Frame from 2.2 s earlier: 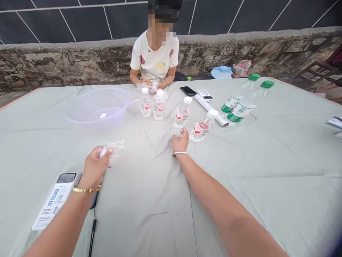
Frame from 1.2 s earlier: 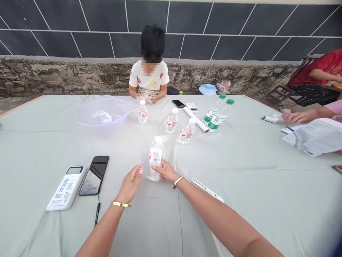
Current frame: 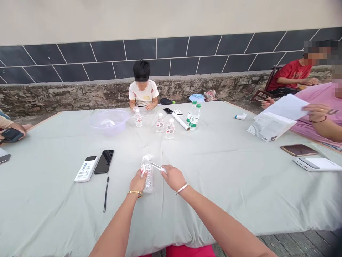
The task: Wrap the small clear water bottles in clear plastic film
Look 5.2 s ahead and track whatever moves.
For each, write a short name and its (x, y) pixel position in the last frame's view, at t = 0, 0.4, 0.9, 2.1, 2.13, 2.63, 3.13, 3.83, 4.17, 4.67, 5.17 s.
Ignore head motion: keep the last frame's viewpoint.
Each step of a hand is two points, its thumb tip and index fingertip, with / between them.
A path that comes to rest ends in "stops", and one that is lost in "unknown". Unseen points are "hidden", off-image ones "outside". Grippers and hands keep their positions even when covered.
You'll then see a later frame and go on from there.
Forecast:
small clear water bottle with red label: (147, 175) (147, 175) (148, 176) (136, 176) (136, 176) (129, 177) (128, 177) (129, 182) (135, 178) (133, 180) (141, 176)
white utility knife: (161, 168) (174, 179) (183, 172) stops
piece of clear plastic film: (147, 175) (146, 175) (148, 176) (143, 183) (143, 183) (138, 182) (141, 176) (139, 184) (137, 185) (136, 187) (133, 177)
left hand: (146, 170)/(142, 169) (145, 171)/(141, 170) (145, 171)/(142, 171) (133, 175)/(130, 169) (133, 175)/(130, 169) (122, 176)/(125, 172) (127, 174)/(127, 176) (121, 180)/(122, 189) (130, 171)/(129, 179) (122, 175)/(123, 180) unknown
right hand: (163, 171)/(161, 172) (179, 182)/(176, 181) (154, 169)/(157, 165) (165, 173)/(159, 172) (165, 172)/(160, 170) (143, 183)/(144, 173) (154, 170)/(156, 159) (140, 174)/(140, 180) (131, 179)/(140, 168) (133, 179)/(140, 168) (142, 175)/(146, 164)

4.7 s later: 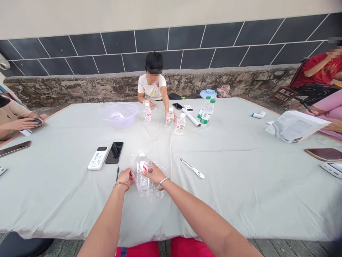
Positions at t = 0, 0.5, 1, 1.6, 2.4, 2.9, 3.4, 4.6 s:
small clear water bottle with red label: (143, 172) (151, 169) (158, 163) (165, 159) (175, 150) (180, 151) stops
piece of clear plastic film: (145, 178) (143, 169) (143, 171) (149, 172) (154, 176) (156, 185) (141, 188) (153, 188)
right hand: (142, 171)/(149, 161) (152, 168)/(155, 157) (161, 166)/(159, 158) (165, 167)/(170, 155) (172, 157)/(178, 149) (164, 189)/(163, 164) (154, 206)/(149, 205) (158, 199)/(151, 181)

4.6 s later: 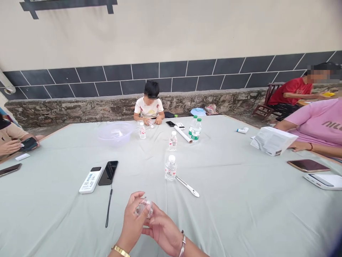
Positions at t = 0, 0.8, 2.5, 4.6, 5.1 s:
small clear water bottle with red label: (142, 131) (142, 131) (142, 131) (152, 187) (146, 196)
piece of clear plastic film: (144, 209) (148, 206) (125, 165) hidden hidden
piece of clear plastic film: (142, 131) (142, 131) (142, 131) (152, 187) (147, 198)
left hand: (149, 203)/(149, 205) (150, 211)/(148, 193) (124, 159)/(123, 160) (141, 196)/(149, 199) (145, 188)/(146, 195)
right hand: (149, 220)/(142, 201) (151, 206)/(146, 196) (159, 146)/(164, 144) (156, 184)/(145, 192) (184, 183)/(184, 179)

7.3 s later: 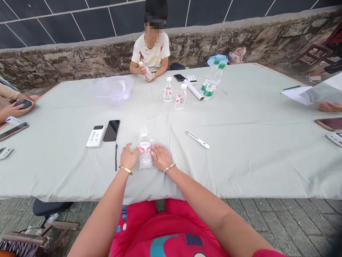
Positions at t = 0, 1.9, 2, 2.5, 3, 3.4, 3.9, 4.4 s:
small clear water bottle with red label: (145, 150) (133, 145) (143, 146) (163, 152) (183, 131) (179, 128) (172, 95) (172, 95)
piece of clear plastic film: (154, 152) (153, 149) (155, 148) (147, 146) (148, 144) (145, 147) (148, 156) (156, 152)
left hand: (142, 147)/(133, 142) (130, 144)/(133, 144) (137, 145)/(140, 144) (155, 156)/(149, 147) (143, 162)/(142, 158) (145, 163)/(146, 162) (140, 144)/(139, 145) (155, 148)/(154, 153)
right hand: (151, 152)/(151, 145) (167, 151)/(163, 146) (162, 150)/(159, 145) (155, 151)/(156, 147) (173, 136)/(180, 128) (172, 132)/(181, 122) (150, 166)/(150, 167) (157, 148)/(159, 153)

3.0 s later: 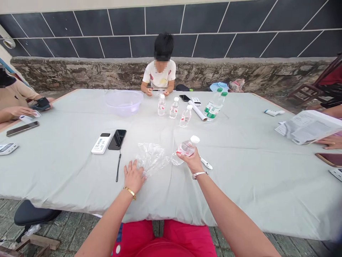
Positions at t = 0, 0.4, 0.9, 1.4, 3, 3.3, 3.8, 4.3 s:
small clear water bottle with red label: (185, 149) (182, 145) (176, 114) stops
piece of clear plastic film: (151, 158) (149, 161) (153, 171) (161, 167) (140, 140) (140, 135) (129, 100) (133, 101)
left hand: (144, 176)/(143, 172) (146, 177)/(147, 176) (147, 158)/(145, 159) (160, 164)/(158, 169) (141, 140)/(140, 141) (142, 135)/(140, 136) (130, 96)/(125, 101) (130, 135)/(131, 137)
right hand: (178, 154)/(184, 146) (176, 149)/(185, 140) (154, 181)/(152, 183) (162, 163)/(163, 169) (178, 126)/(182, 127) (179, 127)/(180, 126) (166, 133)/(165, 129) (160, 113)/(167, 112)

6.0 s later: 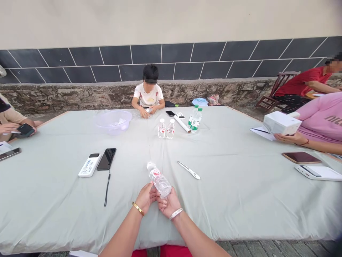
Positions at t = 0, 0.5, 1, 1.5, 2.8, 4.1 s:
small clear water bottle with red label: (159, 181) (156, 179) (157, 180) (158, 180) (155, 179) (150, 179)
white utility knife: (189, 170) (184, 167) (172, 169) (178, 214) (190, 173) (190, 173)
left hand: (153, 180)/(156, 184) (155, 179)/(148, 175) (157, 180)/(152, 179) (156, 180)/(152, 180) (154, 180)/(147, 174) (147, 180)/(144, 174)
right hand: (166, 183)/(159, 188) (180, 172)/(180, 169) (176, 167)/(172, 170) (182, 203)/(177, 209) (170, 179)/(170, 186) (169, 192)/(166, 194)

